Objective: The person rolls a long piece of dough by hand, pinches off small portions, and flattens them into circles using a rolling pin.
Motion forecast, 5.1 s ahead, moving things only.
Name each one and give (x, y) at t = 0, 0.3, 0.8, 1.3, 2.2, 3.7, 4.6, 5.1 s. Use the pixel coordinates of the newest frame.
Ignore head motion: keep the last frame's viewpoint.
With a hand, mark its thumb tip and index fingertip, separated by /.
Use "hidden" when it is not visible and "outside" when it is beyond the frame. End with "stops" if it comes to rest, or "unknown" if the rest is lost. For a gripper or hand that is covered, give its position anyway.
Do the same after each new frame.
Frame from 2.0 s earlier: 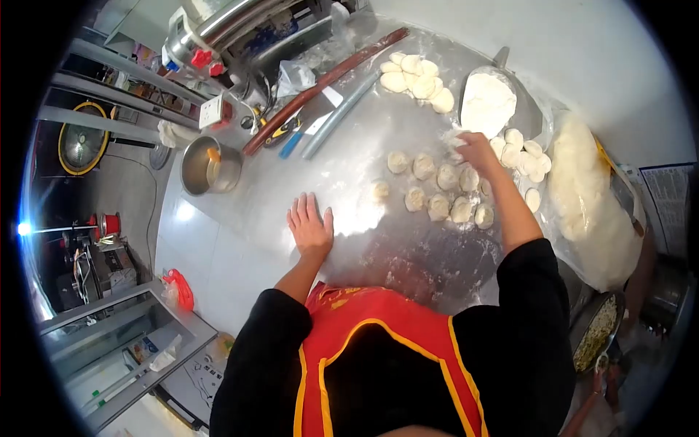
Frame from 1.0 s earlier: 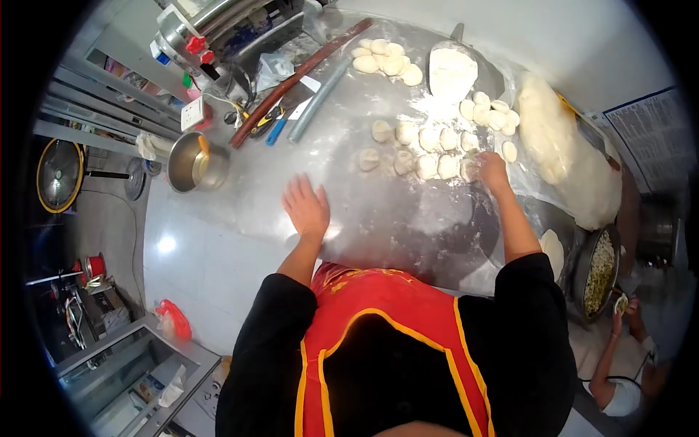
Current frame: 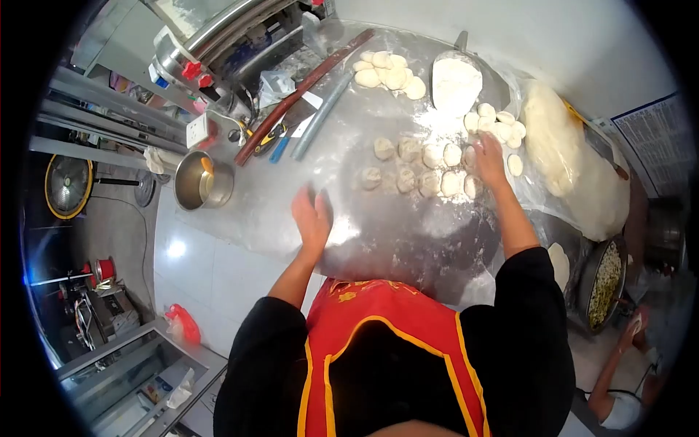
left hand: (323, 197)/(308, 183) (401, 130)/(390, 112) (407, 136)/(402, 114) (428, 139)/(426, 117) (401, 167)/(396, 143) (438, 191)/(437, 169) (437, 170)/(438, 148) (419, 164)/(407, 134)
right hand: (473, 143)/(477, 132) (463, 128)/(473, 107) (459, 138)/(463, 115) (436, 134)/(440, 111) (416, 145)/(421, 121) (472, 176)/(490, 155) (446, 202)/(450, 177) (468, 170)/(483, 146)

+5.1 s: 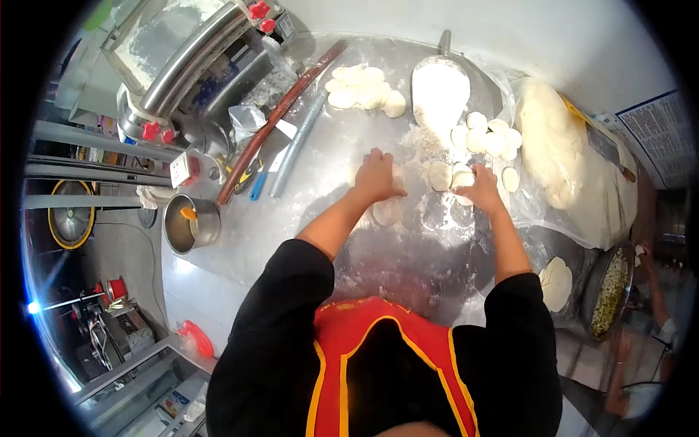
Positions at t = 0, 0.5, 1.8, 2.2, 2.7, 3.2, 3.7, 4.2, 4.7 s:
stack of dough discs: (384, 178) (359, 178) (360, 236) (344, 117) (365, 58) stops
stack of dough discs: (463, 180) (438, 178) (382, 234) (395, 134) (389, 59) (395, 70) stops
pile of dough discs: (364, 90) (364, 90) (364, 90) (364, 90) (364, 90) (362, 92) (376, 118) (358, 161) (361, 174)
left hand: (402, 192)/(387, 159) (373, 181)/(349, 162) (367, 248)/(353, 210) (351, 106)/(351, 102) (370, 59)/(351, 46) (372, 79)/(362, 74) (370, 109)/(359, 98) (352, 156)/(350, 137) (448, 162)/(450, 136)
right hand: (457, 190)/(473, 163) (431, 195)/(448, 161) (375, 247)/(382, 214) (387, 119)/(393, 112) (385, 67)/(384, 50) (369, 85)/(372, 77) (388, 115)/(400, 94) (358, 149)/(366, 127) (458, 152)/(430, 146)

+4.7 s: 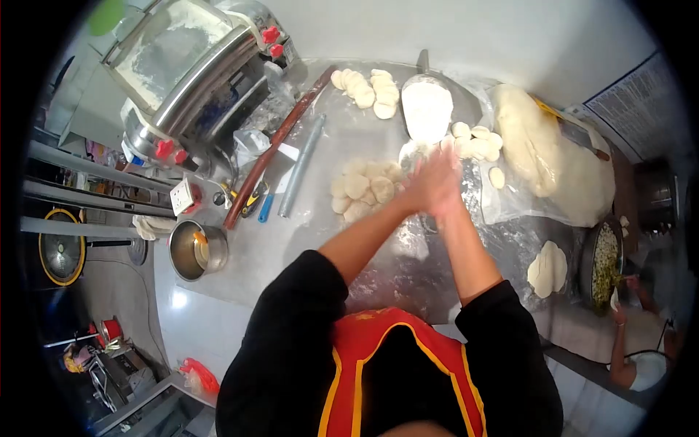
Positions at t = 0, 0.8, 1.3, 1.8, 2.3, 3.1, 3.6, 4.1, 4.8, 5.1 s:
left hand: (448, 164)/(446, 143) (354, 332)/(362, 320) (353, 397)/(366, 380) (364, 401)/(372, 391) (364, 407)/(373, 392) outside outside outside outside outside
right hand: (452, 158)/(426, 156) (483, 343)/(479, 330) (485, 369)/(481, 367) (518, 331)/(512, 333) (509, 316)/(504, 317) (491, 382)/(489, 378) outside outside outside (541, 412)/(521, 417)

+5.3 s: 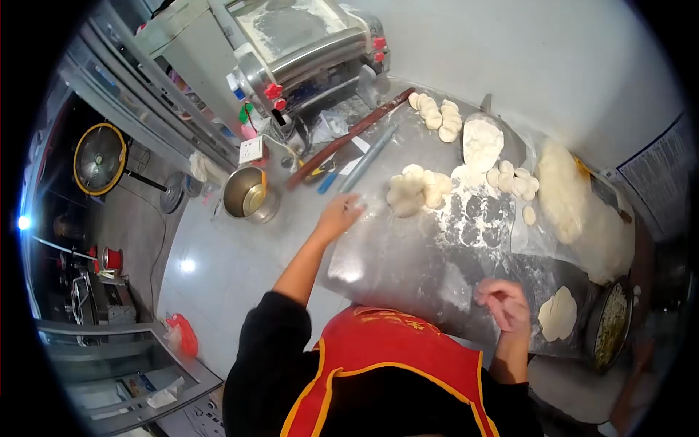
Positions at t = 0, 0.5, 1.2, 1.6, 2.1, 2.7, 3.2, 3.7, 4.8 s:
steel rolling pin: (369, 157) (368, 159) (448, 290) (446, 289) (446, 288) (452, 291) (457, 291) (453, 296) (445, 285)
pile of dough discs: (418, 189) (418, 189) (418, 189) (424, 160) (418, 160) stops
round dough wrapper: hidden hidden hidden hidden (438, 168) (447, 235) (451, 241) (446, 247) (431, 263)
left hand: (362, 209)/(355, 204) (361, 179)/(352, 174) (415, 228)/(426, 204) (427, 180)/(438, 172) (444, 173)/(441, 169) (461, 243)/(470, 229) (472, 252)/(475, 227) (441, 246)/(442, 236) (433, 248)/(430, 245)
right hand: (503, 306)/(484, 296) (461, 301)/(459, 292) (444, 297)/(447, 289) (446, 292)/(446, 286) (447, 293)/(446, 284) (452, 296)/(450, 285) (446, 296)/(451, 285) (446, 296)/(456, 282) (441, 277)/(456, 261)

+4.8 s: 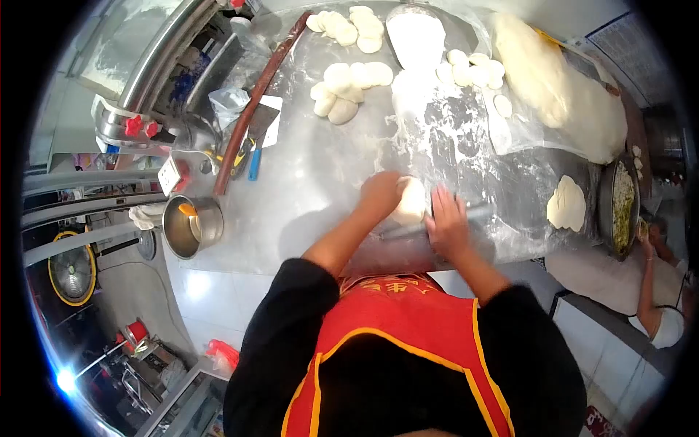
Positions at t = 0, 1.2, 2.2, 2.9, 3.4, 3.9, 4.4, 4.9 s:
steel rolling pin: (433, 223) (434, 189) (431, 184) (442, 224) (449, 231) stops
round dough wrapper: (407, 201) (415, 201) (413, 200) (400, 208) (519, 171) stops
round dough wrapper: hidden hidden hidden hidden (371, 67) (409, 132) (422, 175) (438, 156)
left hand: (403, 185)/(398, 182) (415, 185)/(409, 181) (414, 179)/(407, 182) (405, 192)/(402, 191) (388, 74)/(381, 62) (401, 127)/(406, 119) (442, 173)/(439, 158) (463, 156)/(462, 129)
right hand: (425, 215)/(435, 191) (415, 156)/(427, 135) (408, 148)/(422, 124) (427, 227)/(436, 199) (424, 249)/(432, 222) stops

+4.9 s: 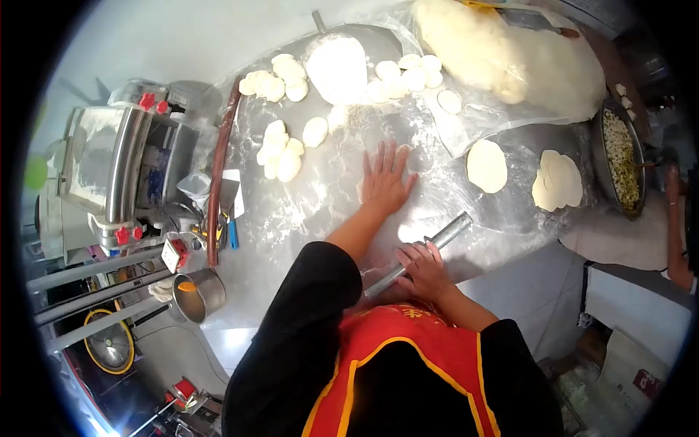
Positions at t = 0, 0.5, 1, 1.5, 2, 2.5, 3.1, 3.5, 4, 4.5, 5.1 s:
steel rolling pin: (419, 256) (414, 254) (406, 257) (390, 255) (375, 185) (382, 237) (411, 253) (408, 260) (408, 264) (406, 266) (392, 242)
round dough wrapper: (387, 184) (375, 221) (332, 238) (379, 239) (379, 239) (375, 211) (391, 239) (380, 236) (374, 242) (369, 240) (369, 235)
left hand: (414, 174)/(404, 147) (366, 226)/(363, 217) (328, 248)/(328, 232) (360, 269)/(348, 245) (348, 152)/(330, 128) (368, 226)/(354, 202) (384, 240)/(384, 227) (368, 223)/(365, 222) (363, 224)/(362, 224) (357, 231)/(357, 228) (362, 229)/(362, 229)
right hand: (399, 279)/(397, 253) (411, 269)/(405, 254) (412, 263)/(407, 246) (404, 259)/(408, 234) (391, 142)/(399, 117) (408, 243)/(405, 223) (406, 238)/(413, 216) (402, 252)/(410, 229) (399, 253)/(409, 227) (397, 260)/(403, 234) (376, 221)/(384, 197)

